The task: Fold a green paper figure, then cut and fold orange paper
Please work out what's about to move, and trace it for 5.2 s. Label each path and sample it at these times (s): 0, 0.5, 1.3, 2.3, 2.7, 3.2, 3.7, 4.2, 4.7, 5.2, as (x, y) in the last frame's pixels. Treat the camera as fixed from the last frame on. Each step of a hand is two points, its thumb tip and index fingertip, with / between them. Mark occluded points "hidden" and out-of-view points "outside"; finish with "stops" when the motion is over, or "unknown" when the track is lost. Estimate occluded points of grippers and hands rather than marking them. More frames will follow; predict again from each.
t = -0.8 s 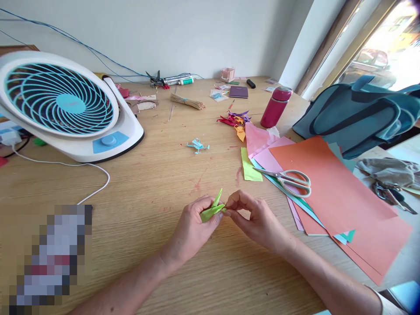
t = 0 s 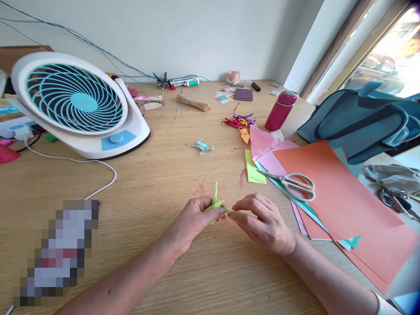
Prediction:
lime green origami figure: (217, 204) (217, 205) (215, 211) (216, 215) (220, 223) (223, 216) (223, 215) (221, 214) (223, 216) (223, 217)
left hand: (230, 209)/(224, 218) (232, 211)/(223, 220) (224, 212)/(221, 219) (226, 214)/(223, 222) (232, 208)/(228, 217) (223, 199)/(222, 201) (227, 202)/(222, 200) (227, 208)/(221, 209) (230, 208)/(223, 207) (233, 208)/(224, 210)
right hand: (239, 217)/(228, 218) (240, 224)/(226, 227) (230, 211)/(233, 215) (228, 214)/(231, 206) (232, 203)/(231, 197) (229, 206)/(227, 209) (226, 211)/(226, 214) (224, 214)/(224, 217) (223, 213)/(227, 217) (230, 208)/(230, 209)

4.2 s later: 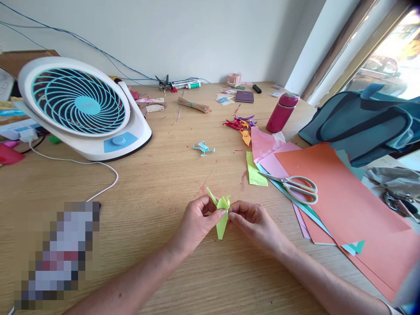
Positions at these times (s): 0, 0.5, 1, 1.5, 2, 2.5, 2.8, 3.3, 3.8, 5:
lime green origami figure: (222, 217) (224, 219) (225, 220) (225, 226) (227, 220) (226, 215) (230, 219) (232, 218) (241, 221) (240, 223)
left hand: (228, 211)/(223, 211) (232, 210)/(225, 210) (234, 211)/(226, 213) (235, 212)/(229, 217) (230, 208)/(226, 212) (228, 205)/(222, 208) (230, 208)/(224, 211) (230, 209)/(225, 212) (227, 211)/(231, 213) (221, 219)/(232, 222)
right hand: (225, 217)/(226, 220) (224, 216)/(228, 219) (231, 211)/(232, 212) (233, 220)/(236, 215) (231, 208)/(234, 204) (231, 209)/(231, 207) (226, 215)/(230, 212) (224, 217)/(232, 219) (231, 213)/(232, 220) (233, 216)/(235, 224)

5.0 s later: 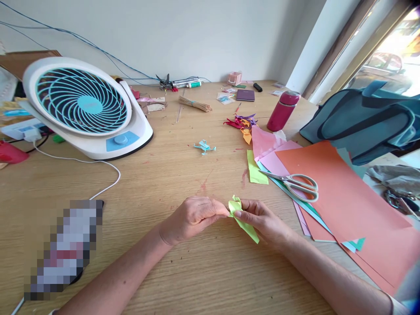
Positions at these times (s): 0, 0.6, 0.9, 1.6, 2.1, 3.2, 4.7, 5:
left hand: (222, 216)/(233, 219) (225, 214)/(226, 215) (228, 211)/(224, 212) (225, 210)/(227, 210) (225, 207)/(226, 205) (223, 210)/(230, 214) (221, 212)/(229, 214) (223, 208)/(229, 212)
right hand: (234, 213)/(236, 221) (230, 215)/(237, 222) (230, 214)/(236, 220) (227, 220)/(236, 224) (227, 222)/(237, 226) (230, 222)/(242, 225) (228, 221)/(241, 224) (227, 216)/(238, 221)

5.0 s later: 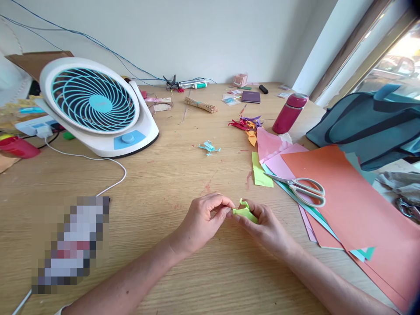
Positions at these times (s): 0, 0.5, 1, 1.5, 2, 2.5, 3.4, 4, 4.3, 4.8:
left hand: (228, 209)/(234, 213) (231, 210)/(232, 216) (231, 209)/(233, 209) (228, 211)/(236, 215) (235, 223)/(240, 225) (234, 220)/(239, 223) (230, 211)/(231, 210) (230, 211)/(241, 206) (224, 199)/(231, 196) (230, 200)/(228, 204)
right hand: (232, 217)/(243, 223) (231, 217)/(243, 224) (234, 210)/(241, 216) (240, 209)/(243, 216) (239, 218)/(245, 225) (237, 217)/(244, 223) (231, 219)/(239, 220) (231, 221)/(232, 208) (234, 214)/(237, 196) (235, 214)/(234, 198)

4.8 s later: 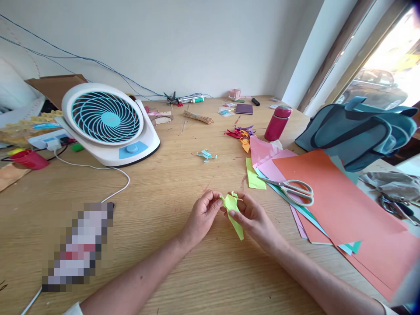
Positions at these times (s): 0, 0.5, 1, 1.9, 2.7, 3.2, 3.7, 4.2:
left hand: (224, 199)/(224, 204) (229, 204)/(225, 207) (229, 202)/(226, 209) (224, 196)/(222, 204) (225, 199)/(225, 198) (231, 208)/(228, 213) (228, 208)/(221, 215) (233, 208)/(227, 214)
right hand: (229, 211)/(229, 199) (226, 211)/(231, 207) (226, 210)/(235, 213) (227, 211)/(234, 215) (232, 203)/(235, 206) (233, 204)/(236, 212) stops

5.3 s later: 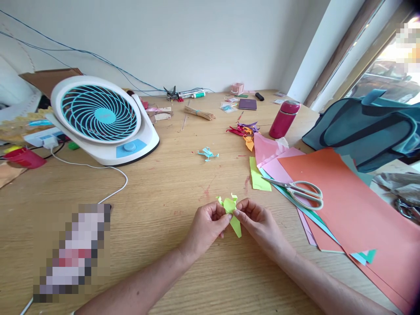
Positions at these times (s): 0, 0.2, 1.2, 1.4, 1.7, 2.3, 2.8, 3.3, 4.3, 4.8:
lime green origami figure: (232, 213) (234, 213) (235, 220) (235, 220) (233, 219) (231, 217) (230, 218) (234, 197) (241, 198) (240, 200)
small light blue origami figure: (209, 153) (209, 153) (209, 153) (209, 153) (209, 153) (209, 153) (209, 153) (209, 153) (224, 186) (229, 195)
left hand: (235, 213)/(225, 220) (238, 217)/(230, 220) (226, 209)/(236, 210) (224, 210)/(235, 212) (229, 210)/(229, 213) (225, 210)/(225, 215) (229, 210)/(223, 212) (212, 168)/(216, 166) (221, 190)/(229, 185) (227, 198)/(234, 193)
right hand: (234, 210)/(237, 214) (236, 208)/(239, 216) (234, 212)/(240, 220) (234, 213)/(241, 220) (234, 214)/(239, 221) (236, 216)/(237, 221) (235, 216)/(238, 224) (237, 193)/(242, 201) (245, 192)/(249, 203) (242, 194)/(249, 205)

